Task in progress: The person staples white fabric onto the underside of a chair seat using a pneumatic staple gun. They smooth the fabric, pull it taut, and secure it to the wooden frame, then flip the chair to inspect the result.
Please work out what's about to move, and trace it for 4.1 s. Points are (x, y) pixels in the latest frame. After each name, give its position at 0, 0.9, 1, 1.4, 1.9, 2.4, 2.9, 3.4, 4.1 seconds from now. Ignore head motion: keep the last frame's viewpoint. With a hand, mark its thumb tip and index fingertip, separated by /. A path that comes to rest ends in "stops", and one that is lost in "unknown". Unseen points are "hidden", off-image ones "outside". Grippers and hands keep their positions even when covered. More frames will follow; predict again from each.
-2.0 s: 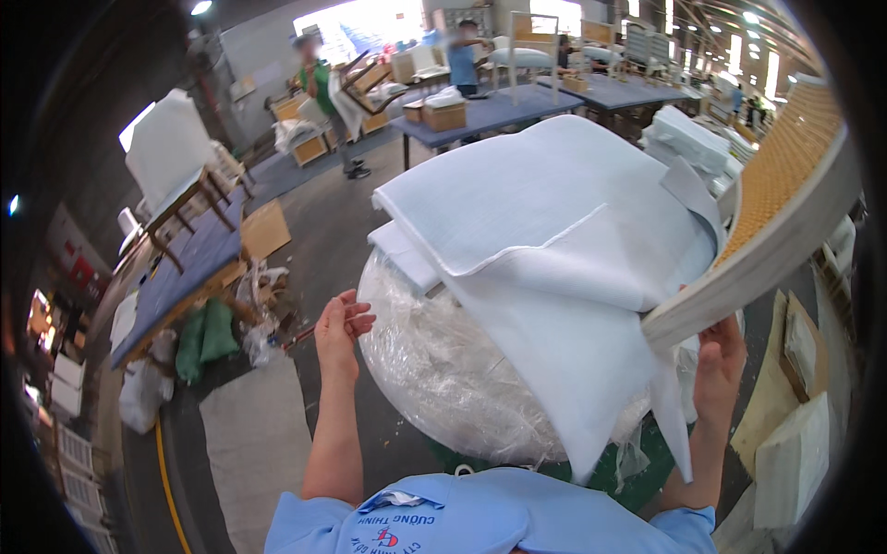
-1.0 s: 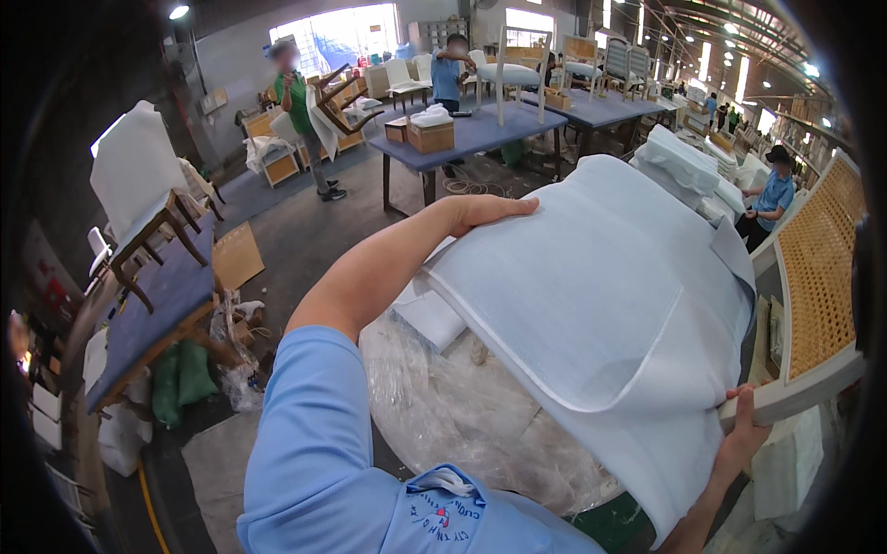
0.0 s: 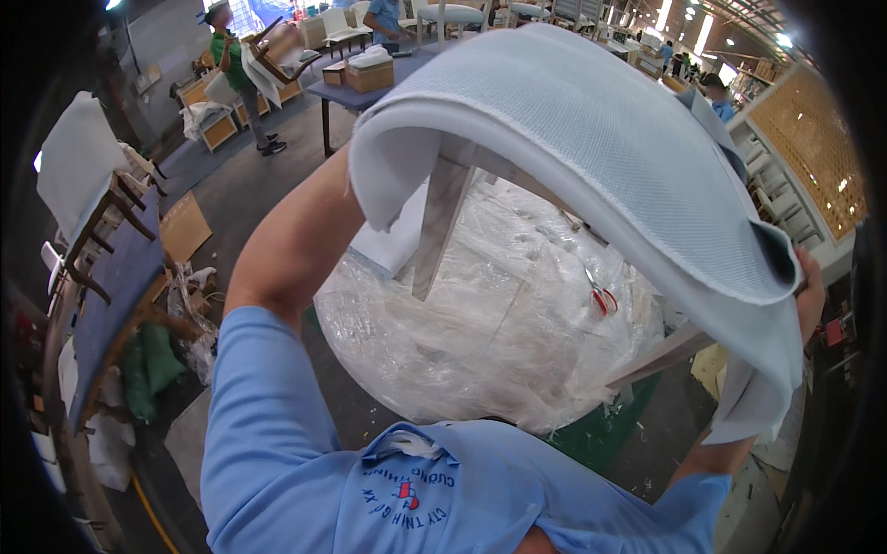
wooden chair with cane backrest: (790, 208) (672, 110) (663, 102) (647, 98) (683, 111) (674, 109) (674, 109) (674, 106) (667, 96)
white seat fabric: (596, 159) (581, 257) (582, 254) (572, 248) (583, 246) (579, 231) (579, 231) (574, 223) (540, 212)
left hand: (475, 92)/(461, 103) (571, 343)/(506, 311) (588, 343)/(523, 315) (590, 333)/(553, 306) (532, 357)/(502, 337) (591, 480)/(544, 441) (742, 389)/(760, 350) (710, 340)/(725, 295) (698, 332)/(712, 292)
right hand: (802, 250)/(793, 255) (722, 180)/(715, 166) (713, 175)/(706, 163) (700, 168)/(693, 154) (748, 205)/(740, 198) (727, 314)/(721, 315) (711, 325)/(706, 327) (733, 318)/(726, 317) (687, 170)/(679, 164)

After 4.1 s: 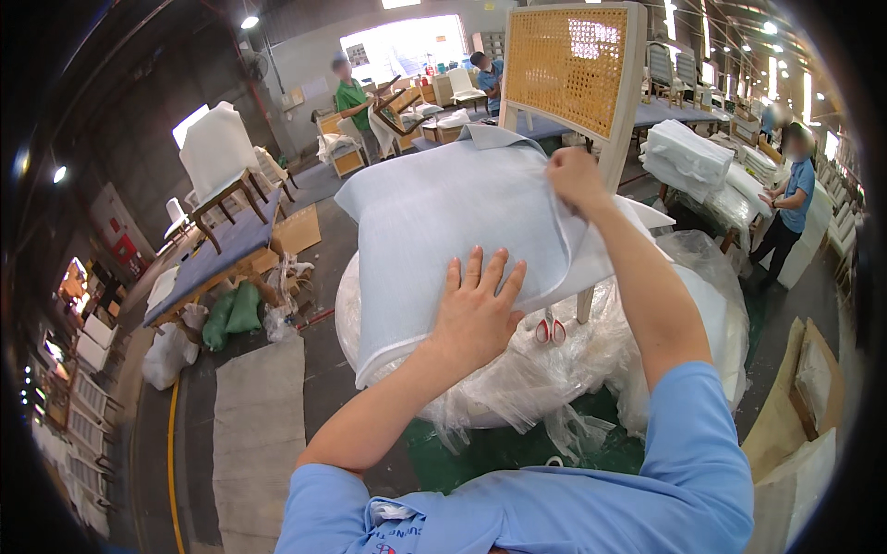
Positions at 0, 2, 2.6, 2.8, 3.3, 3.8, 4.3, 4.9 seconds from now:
left hand: (514, 313)/(519, 265) (518, 274)/(516, 205) (515, 273)/(525, 211) (516, 262)/(529, 212) (517, 260)/(530, 214) (518, 261)/(530, 215) (517, 258)/(530, 215) (499, 276)/(525, 214)
right hand: (555, 168)/(559, 167) (528, 295)/(522, 307) (511, 292)/(508, 302) (512, 290)/(507, 299) (520, 292)/(514, 299) (524, 288)/(518, 290) (519, 284)/(513, 283) (507, 287)/(502, 289)

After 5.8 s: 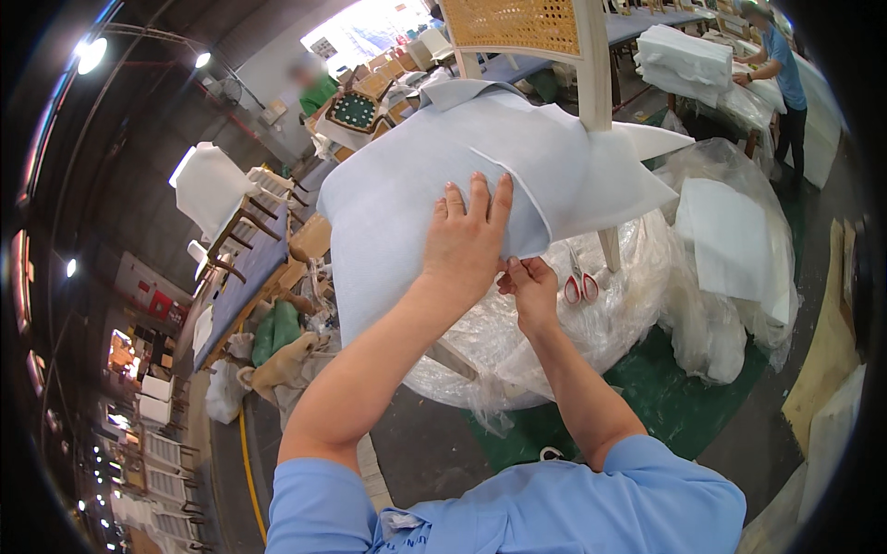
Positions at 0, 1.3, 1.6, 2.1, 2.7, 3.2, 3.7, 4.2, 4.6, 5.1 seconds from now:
left hand: (496, 256)/(500, 175) (502, 243)/(510, 178) (501, 244)/(510, 180) (504, 243)/(511, 181) (506, 243)/(512, 183) (507, 244)/(511, 184) (506, 240)/(512, 184) (503, 247)/(509, 185) stops

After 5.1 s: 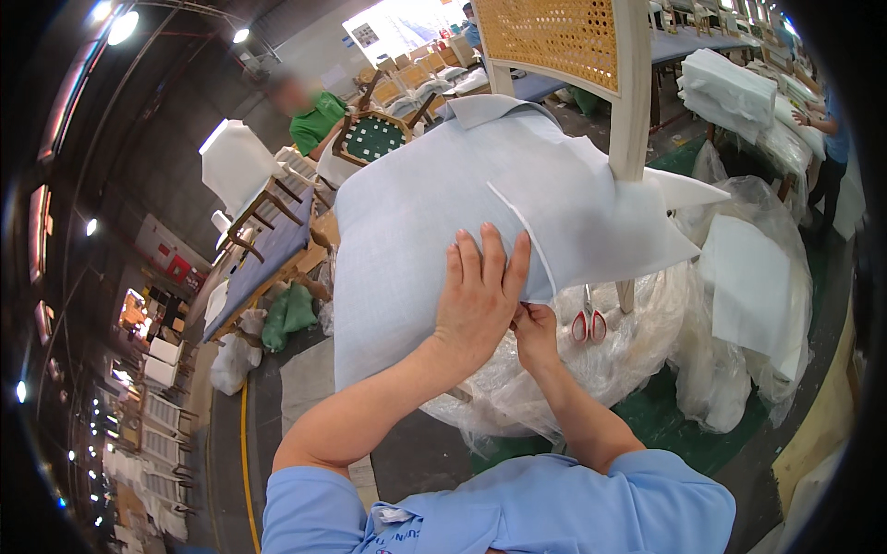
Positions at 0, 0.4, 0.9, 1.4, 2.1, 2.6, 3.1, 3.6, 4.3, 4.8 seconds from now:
wooden chair with cane backrest: (561, 69) (561, 72) (564, 72) (578, 71) (539, 67) (537, 84) (576, 101) (560, 77) (589, 74) (588, 87)
white seat fabric: (457, 219) (456, 219) (458, 218) (486, 213) (490, 207) (492, 210) (488, 211) (498, 202) (489, 214) (475, 223)
pneumatic staple gun: hidden hidden hidden hidden (641, 228) (637, 232) (651, 238) (651, 244) (755, 301) (587, 398)
left hand: (501, 291)/(517, 232) (502, 290)/(517, 231) (500, 290)/(517, 231) (495, 307)/(507, 239) (489, 316)/(496, 261) (511, 320)/(497, 270) (502, 314)/(502, 272) (502, 307)/(495, 265) (494, 299)/(513, 248) (494, 291)/(519, 243)
right hand: (512, 301)/(503, 303) (513, 302)/(504, 304) (513, 301)/(503, 302) (512, 328)/(504, 329) (645, 239)/(642, 247) (633, 235)/(640, 244) (640, 263)/(648, 257) (640, 271)/(647, 264) (717, 304)/(731, 287) (554, 389)/(572, 362)

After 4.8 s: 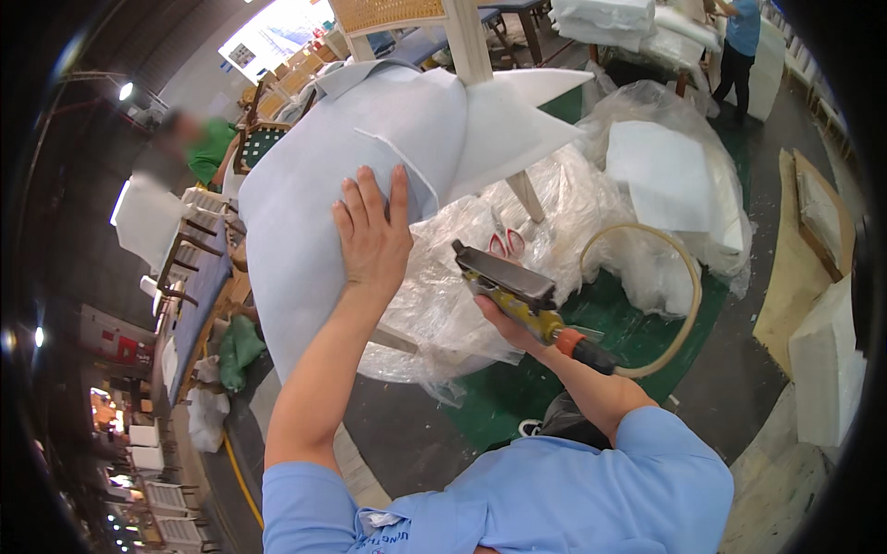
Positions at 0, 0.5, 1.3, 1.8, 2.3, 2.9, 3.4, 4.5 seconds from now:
wooden chair with cane backrest: (423, 21) (454, 35) (458, 35) (455, 35) (451, 32) (420, 17) (418, 16) (436, 47)
white seat fabric: (353, 166) (353, 167) (358, 162) (355, 163) (356, 162) (352, 163) (348, 185) (365, 188)
pneumatic staple gun: (516, 294) (462, 281) (456, 273) (458, 273) (456, 270) (495, 290) (611, 237) (544, 146)
left hand: (392, 225)/(394, 168) (392, 226)/(394, 167) (390, 229)/(393, 169) (390, 228)/(391, 170) (392, 230)/(391, 170) (383, 227)/(351, 175) (268, 252)/(259, 237) (246, 282)/(256, 283)
right hand: (480, 298)/(487, 264) (436, 281)/(442, 250) (431, 274)/(435, 237) (432, 273)/(437, 247) (434, 272)/(437, 245) (472, 297)/(478, 263) (578, 239)/(589, 222) (518, 185)/(518, 184)

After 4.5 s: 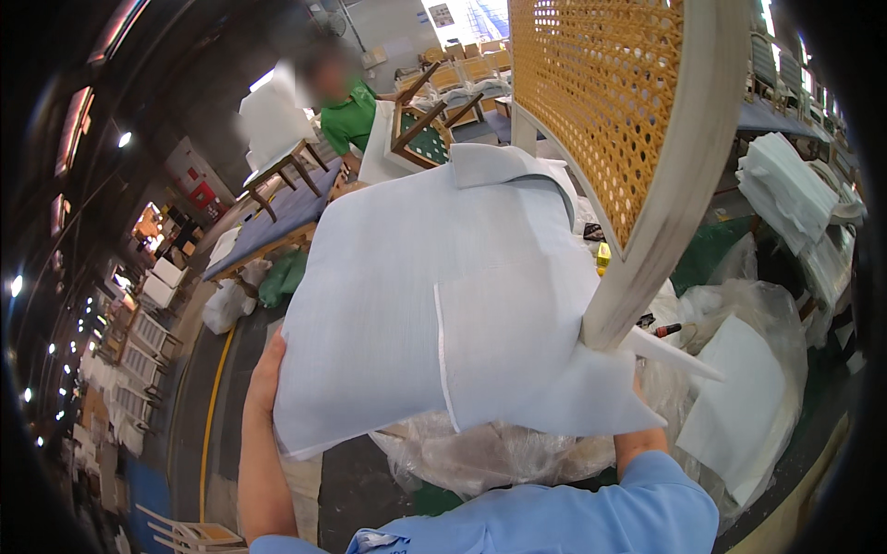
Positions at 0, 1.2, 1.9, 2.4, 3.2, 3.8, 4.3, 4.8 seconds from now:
wooden chair with cane backrest: (610, 180) (604, 148) (620, 142) (626, 148) (617, 144) (599, 147) (600, 145) (611, 148)
white seat fabric: (443, 298) (428, 300) (414, 303) (401, 314) (403, 308) (407, 309) (436, 299) (402, 310)
left hand: (279, 334)/(294, 324) (310, 313)/(332, 315) (329, 320)/(343, 323) (327, 320)/(340, 319) (319, 339)/(332, 340) (306, 365)/(323, 365) (317, 347)/(335, 344) (347, 297)/(369, 296)
right hand: (600, 349)/(601, 348) (720, 424)/(723, 396) (491, 298)/(476, 262) (560, 363)/(544, 353) (536, 417)/(526, 414) (538, 438)/(526, 425) (374, 469)/(366, 457) (396, 389)/(392, 372)

